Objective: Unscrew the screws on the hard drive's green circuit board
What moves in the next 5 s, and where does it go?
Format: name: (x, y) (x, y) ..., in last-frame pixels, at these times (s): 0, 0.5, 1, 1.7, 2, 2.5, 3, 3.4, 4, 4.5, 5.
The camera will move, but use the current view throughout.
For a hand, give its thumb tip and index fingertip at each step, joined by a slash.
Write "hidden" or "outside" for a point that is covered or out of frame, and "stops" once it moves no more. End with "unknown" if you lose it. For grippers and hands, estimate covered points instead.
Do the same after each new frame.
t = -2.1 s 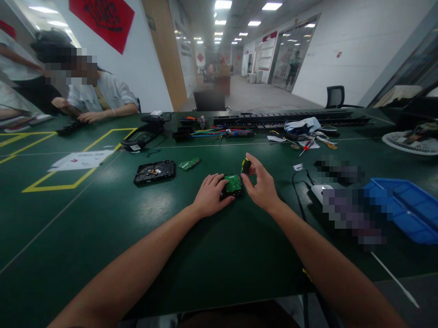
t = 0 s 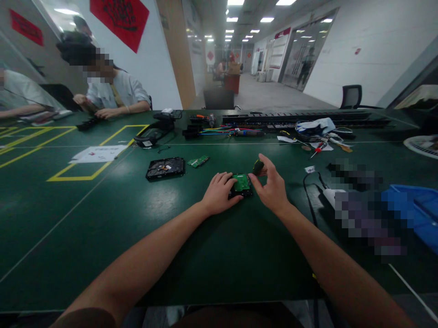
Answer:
left hand: (240, 197)/(237, 181) (241, 193)/(237, 182) (234, 185)/(237, 182) (238, 190)/(237, 182) (242, 196)/(237, 182) stops

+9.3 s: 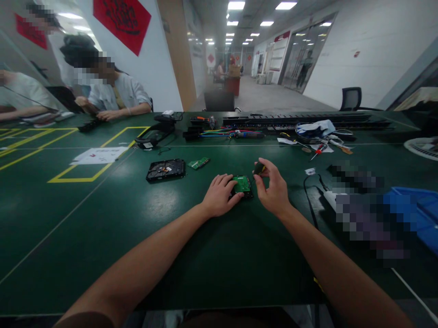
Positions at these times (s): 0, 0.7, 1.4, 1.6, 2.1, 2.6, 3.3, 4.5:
left hand: (242, 194)/(239, 183) (234, 185)/(238, 182) (241, 193)/(238, 183) (242, 196)/(238, 182) stops

